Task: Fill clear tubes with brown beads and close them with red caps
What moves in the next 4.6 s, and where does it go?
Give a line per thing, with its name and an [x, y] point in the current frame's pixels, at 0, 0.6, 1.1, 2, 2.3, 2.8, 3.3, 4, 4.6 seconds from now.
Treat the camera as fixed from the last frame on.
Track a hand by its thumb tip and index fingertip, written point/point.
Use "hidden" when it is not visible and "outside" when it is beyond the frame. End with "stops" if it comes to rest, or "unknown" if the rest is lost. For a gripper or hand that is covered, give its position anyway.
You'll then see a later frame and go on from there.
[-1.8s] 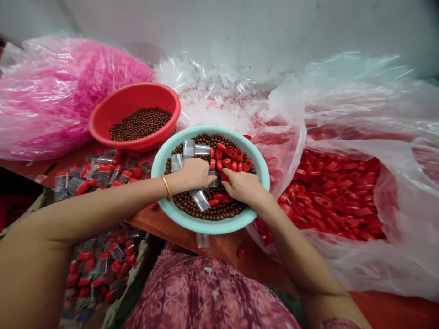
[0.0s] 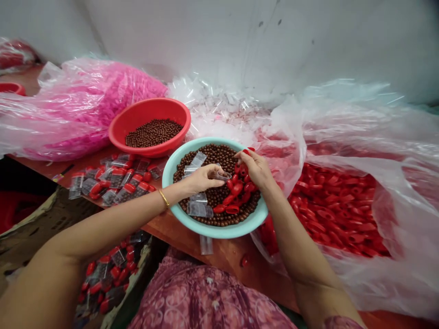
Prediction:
clear plastic tube: [220, 176] [218, 176] [217, 179] [215, 190] [215, 196] [220, 218] [159, 206] hidden hidden
red cap: [240, 161] [227, 167] [229, 173] [222, 185] [220, 193] [227, 217] [163, 199] hidden hidden
left hand: [224, 185]/[223, 176] [225, 185]/[226, 178] [224, 188]/[224, 181] [218, 196]/[215, 191] [220, 204]/[215, 200] [228, 224]/[221, 213] [171, 200]/[166, 204] [218, 174]/[223, 178] [211, 178]/[209, 182]
right hand: [240, 153]/[235, 160] [231, 172]/[236, 173] [229, 179]/[224, 171] [221, 190]/[218, 175] [216, 199]/[220, 180] [224, 178]/[208, 165] [222, 181]/[219, 176] [239, 179]/[236, 178] [250, 176]/[251, 177]

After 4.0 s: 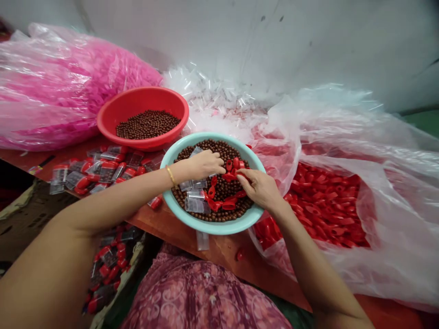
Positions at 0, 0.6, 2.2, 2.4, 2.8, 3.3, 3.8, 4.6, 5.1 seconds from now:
clear plastic tube: hidden hidden [216, 158] [218, 156] [220, 168] [212, 179] [209, 173] [209, 182] [212, 190]
red cap: hidden [253, 173] hidden [245, 157] [239, 161] [226, 168] [226, 159] [216, 177] [219, 187]
left hand: [216, 170]/[220, 174] [208, 174]/[206, 178] [221, 161]/[221, 162] [222, 164]/[222, 160] [225, 185]/[227, 171] [218, 187]/[218, 183] [217, 181]/[213, 177] [216, 189]/[209, 190] [216, 197]/[213, 191]
right hand: [237, 176]/[234, 174] [248, 173]/[249, 173] unknown

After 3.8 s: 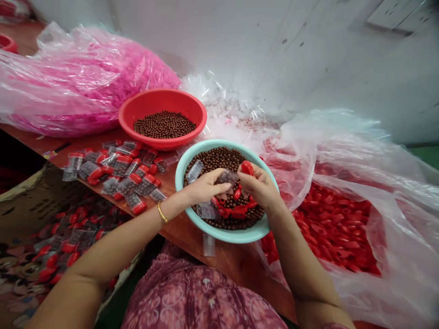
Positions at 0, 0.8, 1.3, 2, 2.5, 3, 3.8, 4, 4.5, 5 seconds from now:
clear plastic tube: [228, 179] [226, 189] [228, 196] [156, 193] hidden hidden hidden hidden hidden hidden
red cap: [248, 168] [234, 184] [235, 194] [160, 186] hidden hidden hidden hidden hidden hidden
clear plastic tube: [194, 171] [194, 171] [194, 171] [194, 171] [194, 171] [216, 172] [209, 166] [211, 164] [224, 163] [230, 168]
clear plastic tube: hidden hidden hidden hidden hidden hidden [243, 170] [223, 197] [226, 200] [226, 200]
red cap: hidden hidden hidden hidden hidden [253, 176] [263, 167] [257, 174] [271, 171] hidden
left hand: [236, 188]/[231, 184] [233, 196]/[226, 196] [230, 203]/[227, 198] [172, 191]/[167, 191] [184, 173]/[185, 174] [216, 178]/[217, 163] [220, 169]/[205, 175] [212, 168]/[204, 173] [222, 170]/[224, 167] [233, 178]/[232, 167]
right hand: [236, 171]/[241, 176] [234, 191]/[225, 177] [249, 158]/[220, 164] [240, 181]/[232, 176] [237, 188]/[234, 186] [237, 176]/[235, 175] [245, 168]/[249, 174] [233, 190]/[234, 187] [265, 162]/[252, 175] [251, 201]/[250, 200]

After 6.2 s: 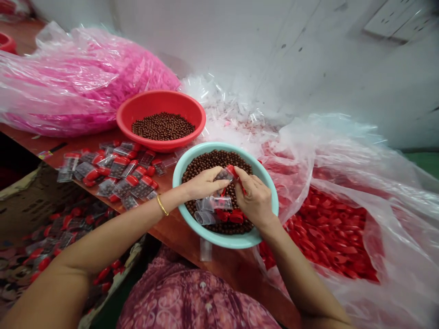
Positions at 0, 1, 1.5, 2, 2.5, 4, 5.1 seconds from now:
clear plastic tube: [224, 176] [222, 190] [222, 197] hidden hidden hidden hidden
red cap: [232, 171] [229, 188] [227, 195] hidden hidden hidden hidden
clear plastic tube: hidden hidden hidden [197, 191] [197, 189] [228, 183] [224, 189]
red cap: hidden hidden hidden hidden [247, 179] [245, 171] [233, 186]
left hand: [230, 183]/[224, 183] [226, 201]/[221, 197] [221, 203]/[218, 197] unknown
right hand: [238, 180]/[230, 166] [239, 174]/[226, 174] [230, 156]/[213, 152] [237, 183]/[236, 180] [230, 196]/[229, 197] [246, 176]/[236, 177] [244, 173]/[229, 179]

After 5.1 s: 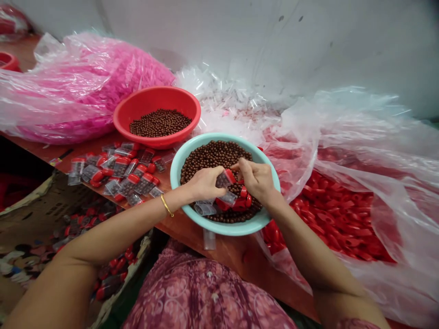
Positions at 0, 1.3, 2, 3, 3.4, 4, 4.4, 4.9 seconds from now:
clear plastic tube: [223, 180] [225, 196] [214, 182] [211, 179] [209, 178] [205, 174] [203, 177] [207, 183]
red cap: [230, 175] [231, 194] [220, 177] [215, 170] [210, 170] [207, 168] [206, 164] [207, 169]
left hand: [224, 190]/[222, 183] [224, 200]/[222, 191] [221, 187]/[216, 183] [221, 191]/[215, 179] [220, 188]/[215, 180] [213, 184]/[209, 179] [205, 173]/[207, 172] [207, 177]/[214, 158]
right hand: [237, 161]/[225, 169] [227, 154]/[207, 160] [275, 142]/[228, 149] [221, 166]/[210, 166] [217, 165]/[209, 163] [215, 166]/[209, 162] [199, 189]/[201, 159] [200, 188]/[205, 172]

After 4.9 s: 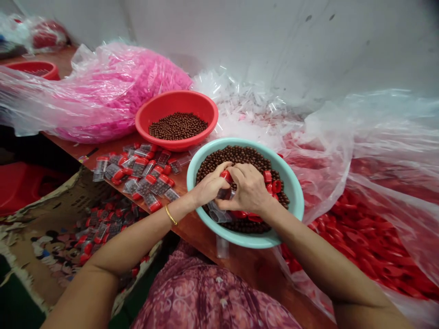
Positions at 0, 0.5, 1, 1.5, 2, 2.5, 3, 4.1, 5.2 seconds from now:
clear plastic tube: [224, 189] [211, 172] hidden hidden hidden hidden hidden hidden hidden
red cap: [226, 175] [214, 163] hidden hidden hidden hidden hidden hidden hidden
clear plastic tube: hidden hidden [227, 194] [230, 193] [224, 180] [249, 166] [249, 167] [239, 176] [238, 183]
red cap: hidden hidden [268, 175] [266, 174] [266, 173] [280, 163] [274, 167] [250, 169] [246, 179]
left hand: [226, 184]/[233, 164] [218, 172]/[218, 153] [167, 176]/[166, 164] [230, 200]/[229, 194] [223, 184]/[220, 183] [251, 177]/[252, 169] [259, 177]/[253, 167] [249, 185]/[245, 178] [243, 193]/[242, 188]
right hand: [218, 194]/[223, 178] [226, 188]/[234, 157] [263, 177]/[270, 176] [261, 173]/[261, 168] [261, 173]/[258, 169] [275, 164]/[268, 162] [268, 168]/[264, 165] [252, 177]/[240, 164] [257, 179]/[243, 179]

